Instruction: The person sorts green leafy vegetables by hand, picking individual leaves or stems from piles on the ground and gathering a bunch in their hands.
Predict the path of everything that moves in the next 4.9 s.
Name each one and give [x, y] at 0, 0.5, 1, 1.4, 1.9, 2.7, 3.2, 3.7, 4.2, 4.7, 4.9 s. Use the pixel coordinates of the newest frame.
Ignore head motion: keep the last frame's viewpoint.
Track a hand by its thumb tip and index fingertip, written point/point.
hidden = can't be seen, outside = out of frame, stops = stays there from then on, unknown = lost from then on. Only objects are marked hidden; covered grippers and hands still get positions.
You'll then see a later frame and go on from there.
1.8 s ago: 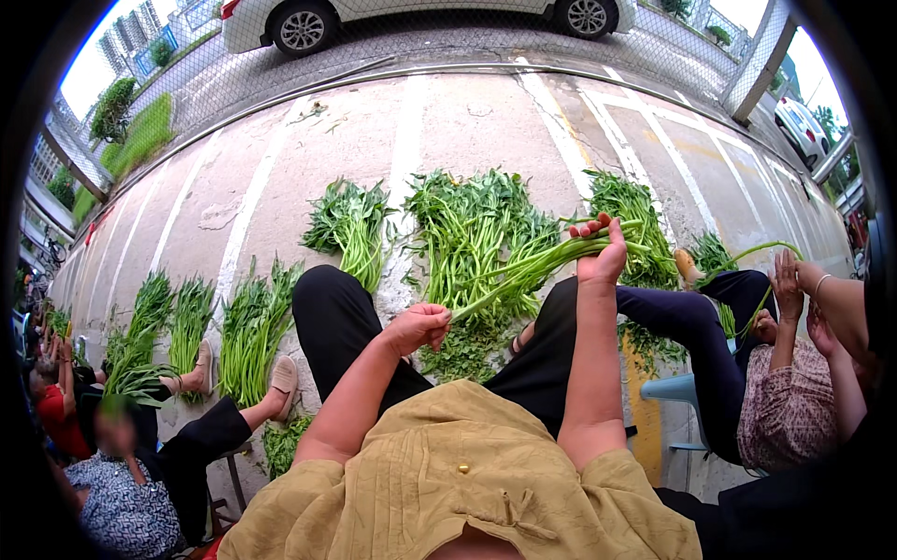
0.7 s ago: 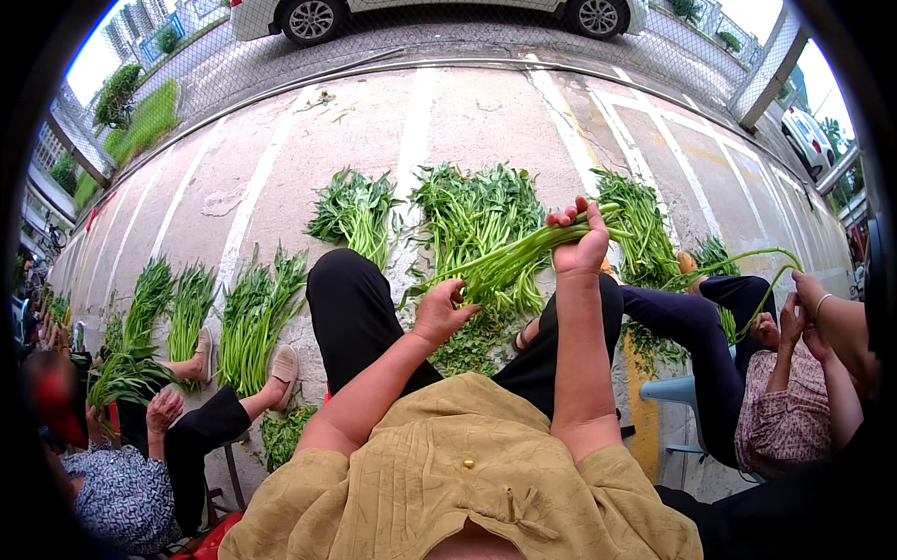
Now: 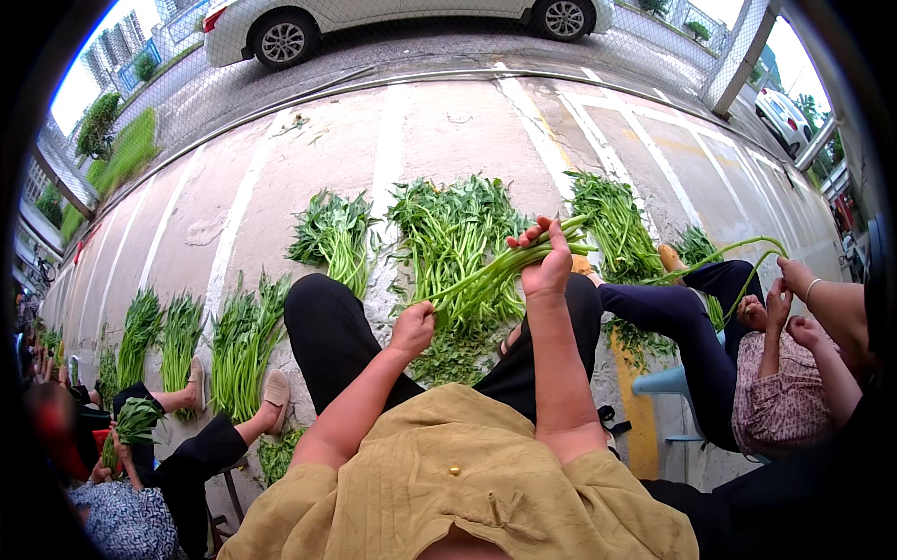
bunch of green water spinach stems: [505, 266] [531, 260] [477, 277] [448, 281] [407, 275] [383, 282] [374, 278] [361, 277] [369, 281] stops
left hand: [433, 316]/[432, 315] [389, 287]/[393, 296] [445, 302]/[436, 275] [465, 308]/[463, 289] [412, 256]/[426, 273] [365, 245]/[382, 258] [356, 242]/[372, 255] [341, 245]/[358, 260] [347, 247]/[360, 260] stops
right hand: [558, 221]/[541, 219] [595, 223]/[580, 220] [487, 231]/[471, 242] [444, 243]/[432, 256] [473, 262]/[467, 261] [444, 310]/[439, 307] [447, 313]/[443, 307] [472, 305]/[469, 298] [434, 316]/[429, 305] [449, 304]/[446, 301] [448, 304]/[447, 305]

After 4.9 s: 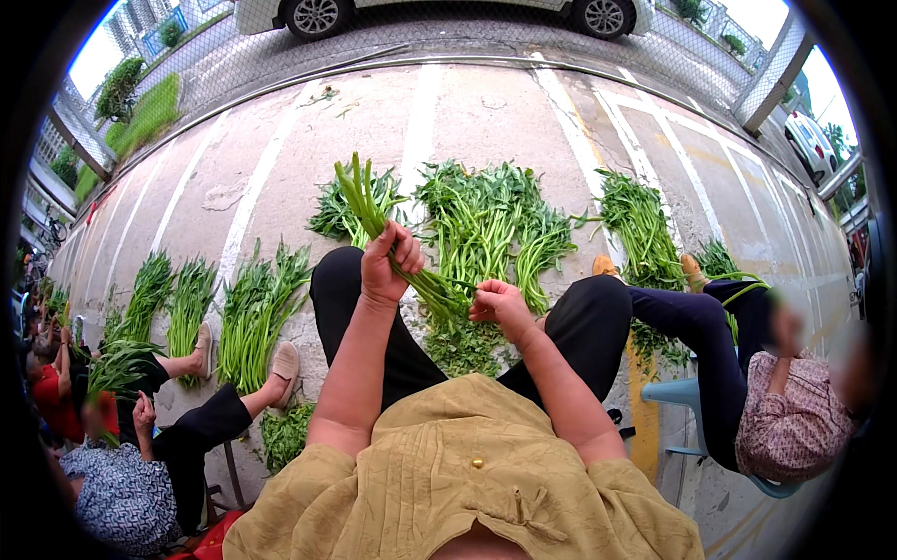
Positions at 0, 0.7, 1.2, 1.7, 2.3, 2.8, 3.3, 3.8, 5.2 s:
bunch of green water spinach stems: [405, 262] [407, 264] [411, 263] [410, 265] [466, 273] [478, 280] [528, 275] [536, 264] [538, 263]
left hand: [386, 222]/[400, 238] [388, 224]/[403, 239] [398, 226]/[411, 241] [403, 227]/[416, 244] [482, 279]/[482, 285] [490, 311]/[491, 300] [467, 275]/[472, 266] [469, 266]/[470, 264] [485, 320]/[480, 317]
right hand: [478, 291]/[477, 292] [479, 288]/[486, 293] [466, 295]/[465, 297] [479, 303]/[479, 303] [471, 280]/[461, 278] [466, 285]/[457, 273] [553, 238]/[542, 239] [571, 223]/[561, 223] [583, 231]/[573, 232]

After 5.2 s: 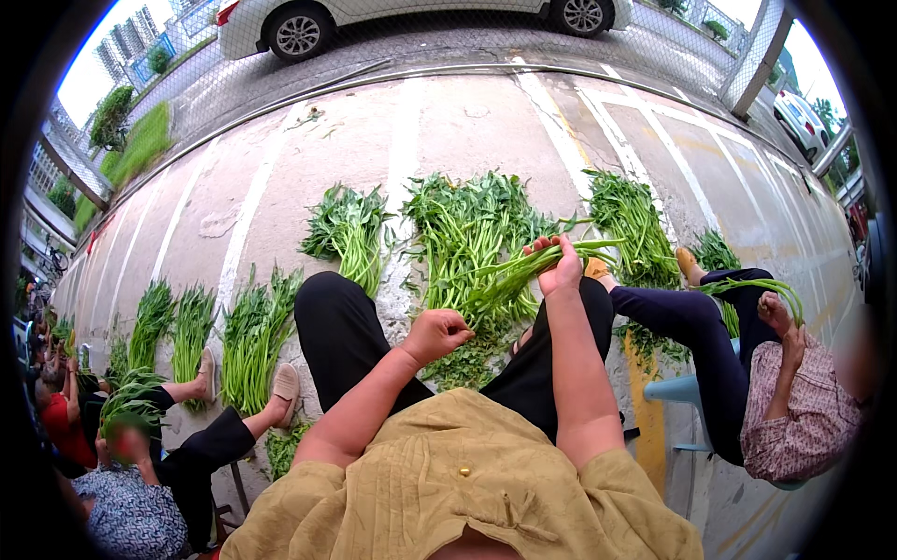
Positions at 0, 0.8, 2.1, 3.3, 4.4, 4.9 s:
bunch of green water spinach stems: [521, 273] [502, 268] [501, 269] [510, 269] [500, 271] [508, 267]
left hand: [469, 334]/[463, 332] [467, 299]/[463, 298] [468, 310]/[461, 302] [466, 331]/[460, 327] [456, 306]/[450, 310] [451, 326]/[449, 325]
right hand: [565, 237]/[555, 239] [537, 236]/[525, 238] [524, 236]/[511, 240] [542, 233]/[530, 235] [519, 238]/[507, 242] [542, 233]/[531, 236]

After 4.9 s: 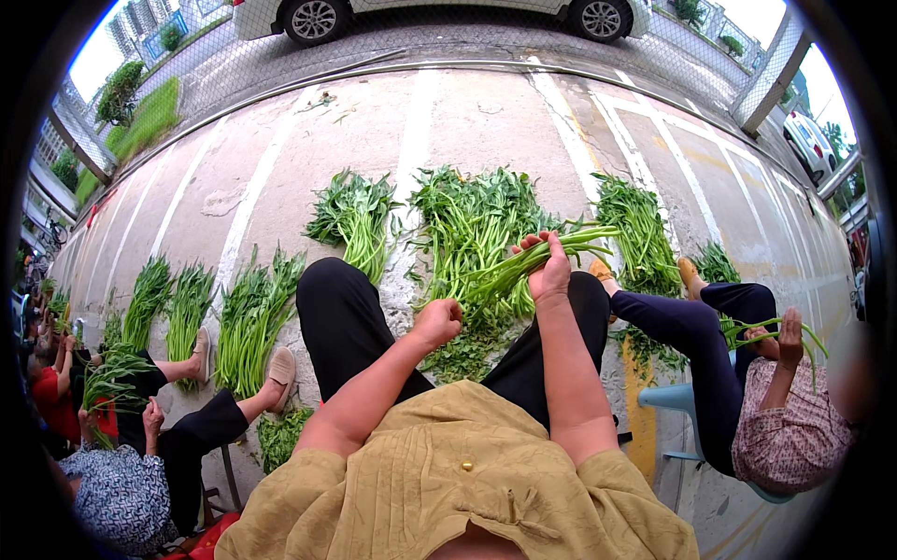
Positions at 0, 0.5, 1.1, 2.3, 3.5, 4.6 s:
left hand: [457, 318]/[455, 317] [494, 515]/[552, 489] [472, 297]/[461, 287] [459, 292]/[460, 292] [467, 297]/[464, 297] [441, 290]/[442, 289]
right hand: [554, 233]/[543, 234] [554, 234]/[542, 234] [542, 238]/[529, 239] [525, 240]/[515, 244] [521, 241]/[509, 244] [532, 239]/[520, 243]

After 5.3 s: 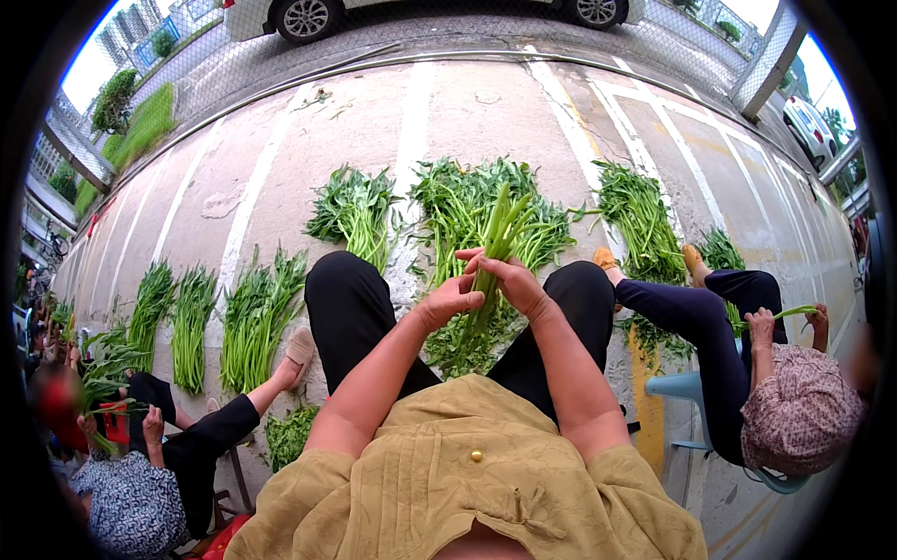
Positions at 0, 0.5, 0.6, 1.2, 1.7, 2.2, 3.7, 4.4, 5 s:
bunch of green water spinach stems: [489, 272] [468, 276] [458, 274] [440, 281] [438, 269] [426, 270] [424, 262] [440, 261] [484, 272]
left hand: [482, 293]/[491, 283] [477, 284]/[487, 287] [468, 277]/[479, 281] [438, 260]/[450, 259] [447, 261]/[453, 262] [427, 250]/[435, 252] [429, 248]/[435, 249] [452, 268]/[458, 272] [491, 312]/[494, 298]
right hand: [484, 258]/[470, 266] [485, 250]/[473, 257] [491, 248]/[480, 254] [470, 280]/[470, 278] [470, 276]/[469, 276] [479, 277]/[468, 287] [471, 295]/[466, 293] [476, 281]/[466, 281] [480, 261]/[473, 265]

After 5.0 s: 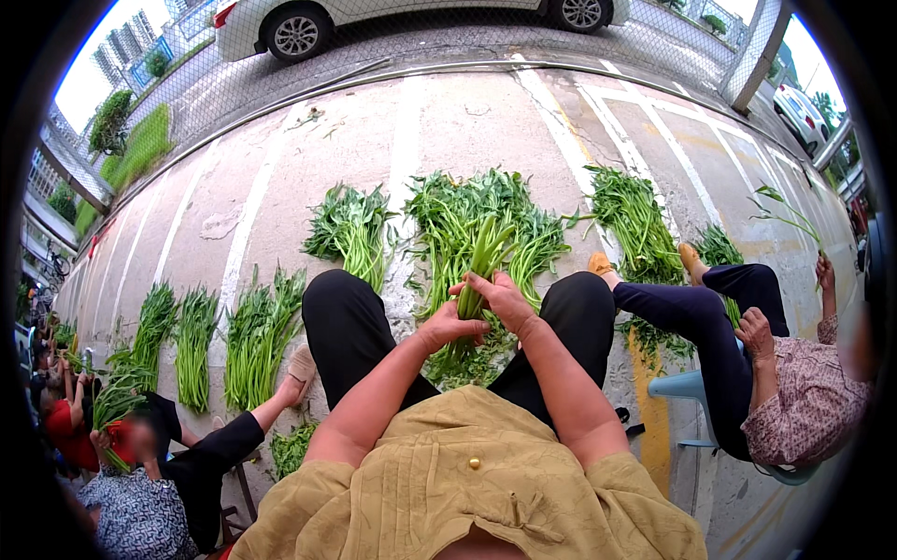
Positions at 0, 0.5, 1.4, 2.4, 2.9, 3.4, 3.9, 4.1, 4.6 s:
bunch of green water spinach stems: [476, 284] [456, 289] [427, 295] [417, 287] [418, 285] [421, 284] [405, 280] [406, 280] [415, 281]
left hand: [485, 324]/[488, 310] [470, 305]/[477, 299] [426, 259]/[429, 277] [422, 255]/[422, 264] [419, 256]/[422, 267] [425, 259]/[425, 268] [391, 251]/[401, 264] [397, 251]/[406, 265] [413, 255]/[418, 267]
right hand: [471, 274]/[465, 278] [454, 285]/[444, 281] [440, 328]/[452, 318] [455, 323]/[449, 326] [466, 306]/[460, 309] [473, 299]/[470, 302] [465, 317]/[461, 312] [460, 310]/[467, 312] [454, 309]/[457, 308]

